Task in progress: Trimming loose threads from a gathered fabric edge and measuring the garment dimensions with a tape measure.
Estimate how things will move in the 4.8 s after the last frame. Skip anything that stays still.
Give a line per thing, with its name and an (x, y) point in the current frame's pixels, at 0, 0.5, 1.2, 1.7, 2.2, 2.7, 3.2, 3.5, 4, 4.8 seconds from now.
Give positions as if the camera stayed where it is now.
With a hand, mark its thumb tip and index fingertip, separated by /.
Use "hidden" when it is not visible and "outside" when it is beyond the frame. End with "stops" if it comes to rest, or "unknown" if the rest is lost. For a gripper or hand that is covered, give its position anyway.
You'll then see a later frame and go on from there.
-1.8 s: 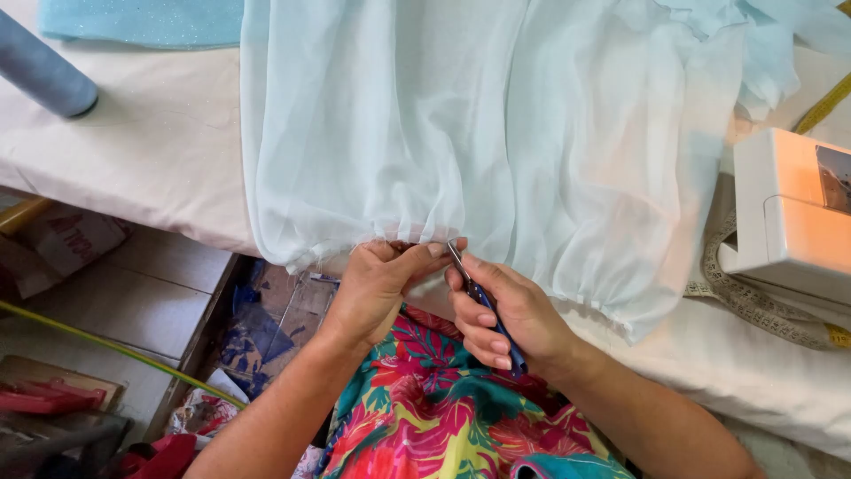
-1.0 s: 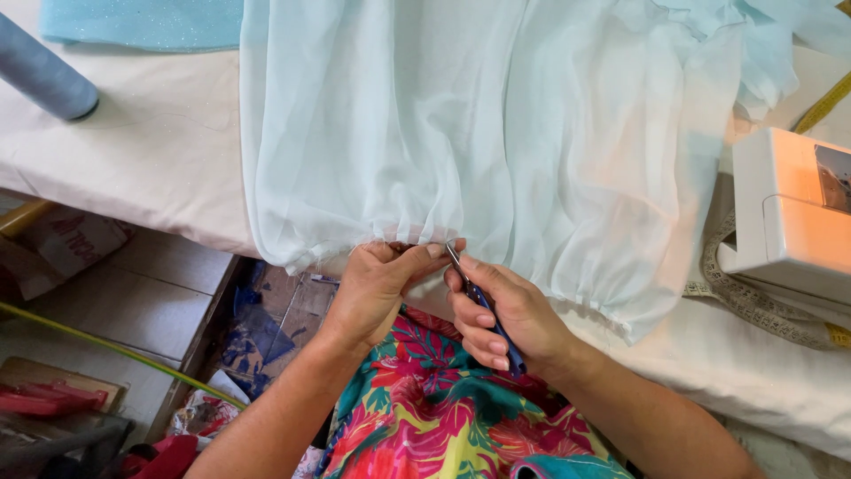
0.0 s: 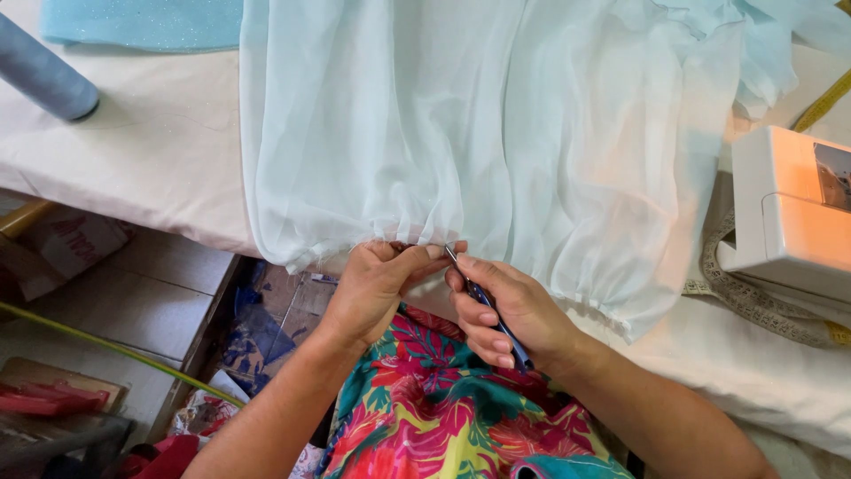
blue-handled thread snips: (485, 303) (484, 302) (485, 304) (485, 305) (487, 302) (504, 262) (500, 244) (503, 246) (486, 249) (682, 341)
left hand: (453, 245)/(441, 265) (451, 246)/(449, 261) (442, 247)/(438, 261) (444, 250)/(449, 255) (443, 253)/(449, 255) (428, 249)/(427, 271) (434, 251)/(429, 278) (437, 249)/(427, 279) (416, 239)/(413, 265) (351, 290)/(324, 311)
right hand: (462, 254)/(450, 286) (459, 253)/(447, 285) (461, 254)/(450, 285) (460, 256)/(450, 287) (458, 257)/(451, 288) (459, 262)/(478, 245) (453, 249)/(482, 232) (460, 246)/(488, 232) (447, 284)/(482, 238) (623, 354)/(649, 322)

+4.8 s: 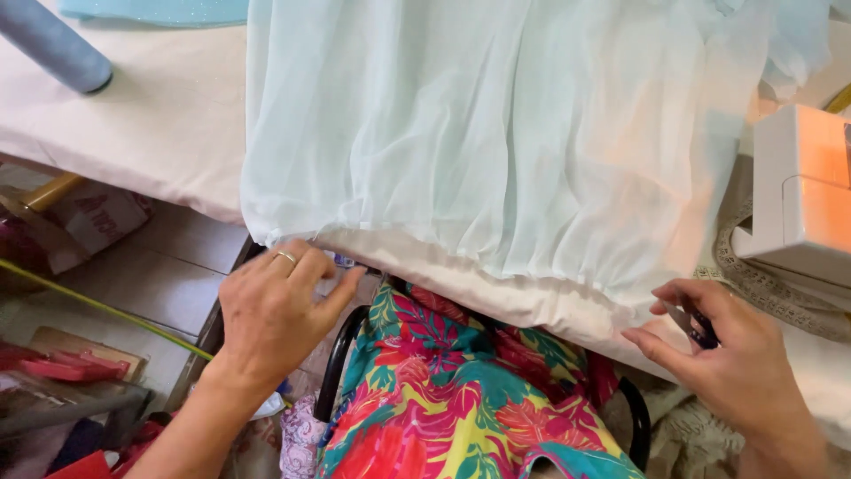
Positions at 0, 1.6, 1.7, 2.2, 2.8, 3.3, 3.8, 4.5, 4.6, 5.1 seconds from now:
pale blue sheer gathered garment: (489, 126) outside outside outside outside (472, 78) (455, 118) (442, 118) stops
blue-handled thread snips: (693, 323) outside outside outside outside (652, 311) (673, 367) (548, 306) (541, 291) (473, 218)
right hand: (630, 335)/(659, 304) outside outside outside outside (639, 290)/(645, 277) (627, 338)/(632, 314) (526, 326)/(526, 277) (514, 312)/(521, 259) (475, 199)/(451, 212)

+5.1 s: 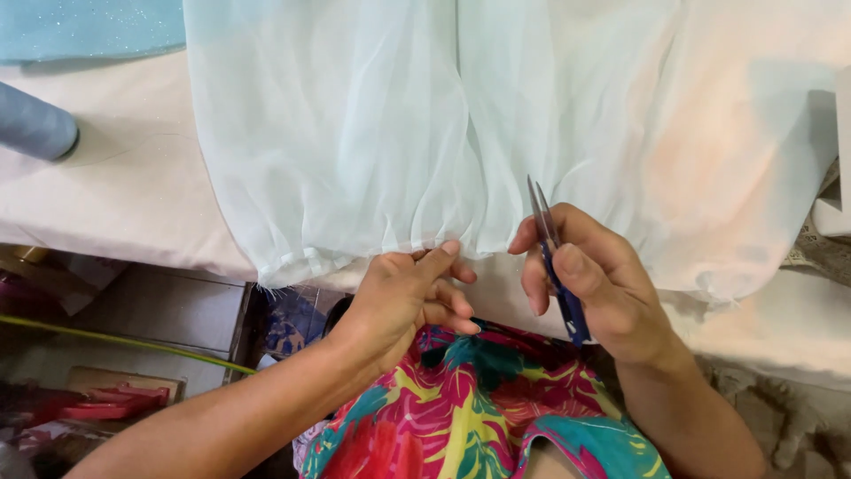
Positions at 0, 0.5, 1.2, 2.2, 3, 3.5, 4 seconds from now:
pale blue sheer gathered garment: (492, 133) (495, 129) (499, 116) (501, 115) stops
blue-handled thread snips: (556, 263) (532, 279) (525, 312) stops
left hand: (458, 242)/(470, 282) (455, 237)/(463, 252) (456, 239)/(463, 261) (459, 239)/(476, 261) stops
right hand: (565, 249)/(520, 250) (535, 240)/(498, 270) (504, 265)/(494, 304) stops

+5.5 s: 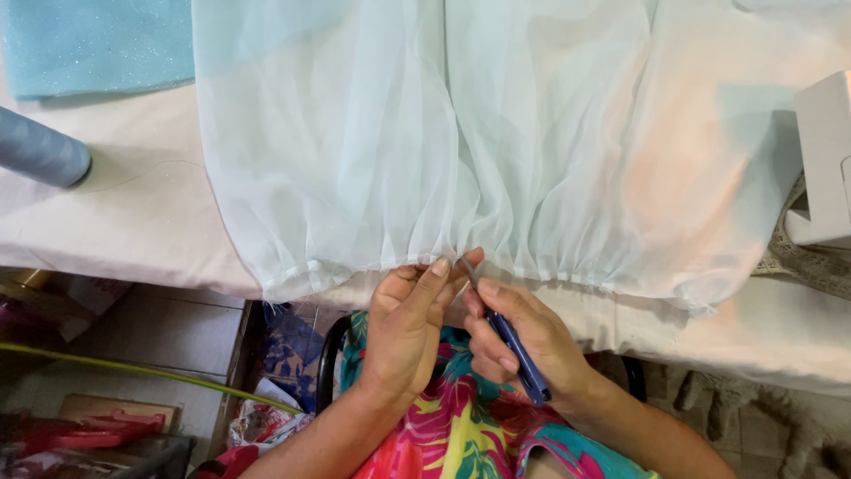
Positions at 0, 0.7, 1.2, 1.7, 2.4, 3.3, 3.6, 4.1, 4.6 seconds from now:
blue-handled thread snips: (507, 330) (520, 269) (519, 260) (531, 258) (497, 339) (497, 331) (499, 331) (474, 289) (507, 300)
left hand: (444, 262)/(444, 271) (446, 260)/(442, 271) (449, 262)/(443, 274) (448, 262)/(446, 272) (449, 263)/(447, 272) (448, 263)/(442, 271) (449, 264)/(442, 273) (452, 267)/(453, 270) (453, 264)/(458, 293)
right hand: (484, 278)/(478, 315) (478, 277)/(496, 261) (467, 267)/(506, 248) (497, 263)/(508, 244) (470, 290)/(467, 327) (478, 283)/(472, 324) (480, 283)/(472, 322) (468, 299)/(477, 314) (510, 321)/(504, 325)

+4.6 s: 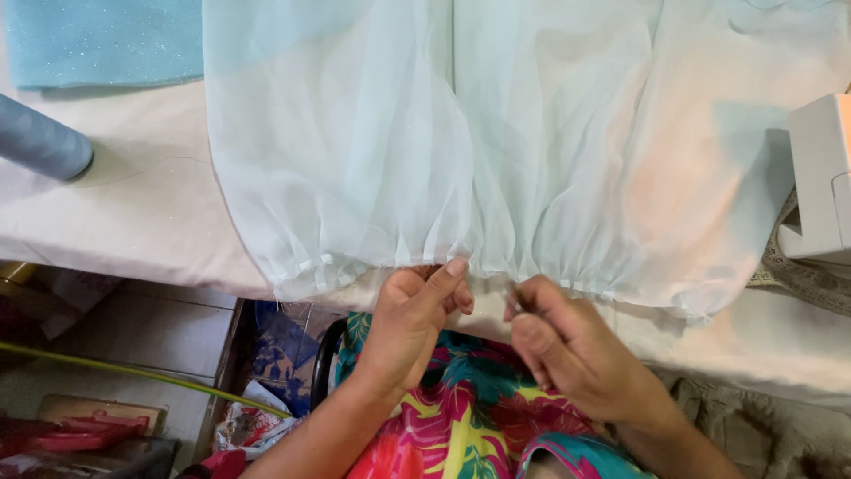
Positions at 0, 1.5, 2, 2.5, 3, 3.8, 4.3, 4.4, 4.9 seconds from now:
pale blue sheer gathered garment: (492, 144) (476, 138) (502, 124) (495, 129) stops
blue-handled thread snips: (516, 301) (480, 238) (519, 213) (509, 218) (511, 218) (505, 221) (505, 219) stops
left hand: (462, 264)/(465, 293) (460, 263)/(458, 267) (484, 227)/(489, 222) (481, 238)/(493, 227) stops
right hand: (519, 320)/(511, 326) (487, 232)/(562, 239) (527, 202)/(568, 236) (515, 203)/(552, 240) (513, 204)/(548, 241) (513, 203)/(550, 241) (513, 200)/(549, 241) (511, 200)/(547, 240) (508, 202)/(541, 238)

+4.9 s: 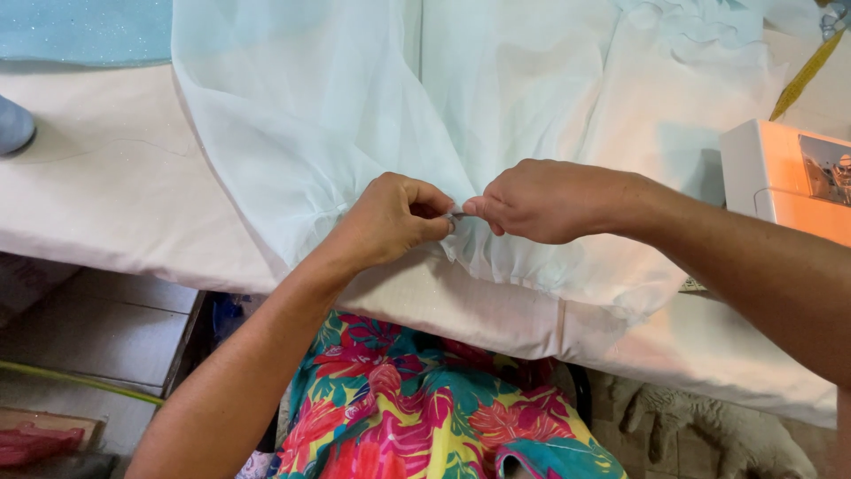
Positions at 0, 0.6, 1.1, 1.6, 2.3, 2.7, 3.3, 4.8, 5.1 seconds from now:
pale blue sheer gathered garment: (457, 133) (456, 135) (456, 136) (456, 137) (457, 136) (459, 136) (456, 136) (472, 123) (474, 125)
blue-handled thread snips: (461, 214) (459, 214) (460, 216) (456, 219) (455, 220) (451, 219) (448, 217) (546, 265) (533, 265)
left hand: (442, 231)/(458, 220) (441, 231)/(456, 220) (443, 233)/(442, 220) (449, 234)/(439, 224) (453, 233)/(438, 225) (450, 231)/(439, 224) (452, 233)/(439, 223) (469, 243)/(448, 255) (479, 245)/(465, 259)
right hand: (470, 199)/(501, 237) (474, 199)/(507, 231) (472, 200)/(498, 234) (467, 204)/(493, 233) (463, 204)/(493, 234) (461, 204)/(509, 229) (458, 203)/(509, 229) (499, 261)/(500, 251) (492, 254)/(494, 252)

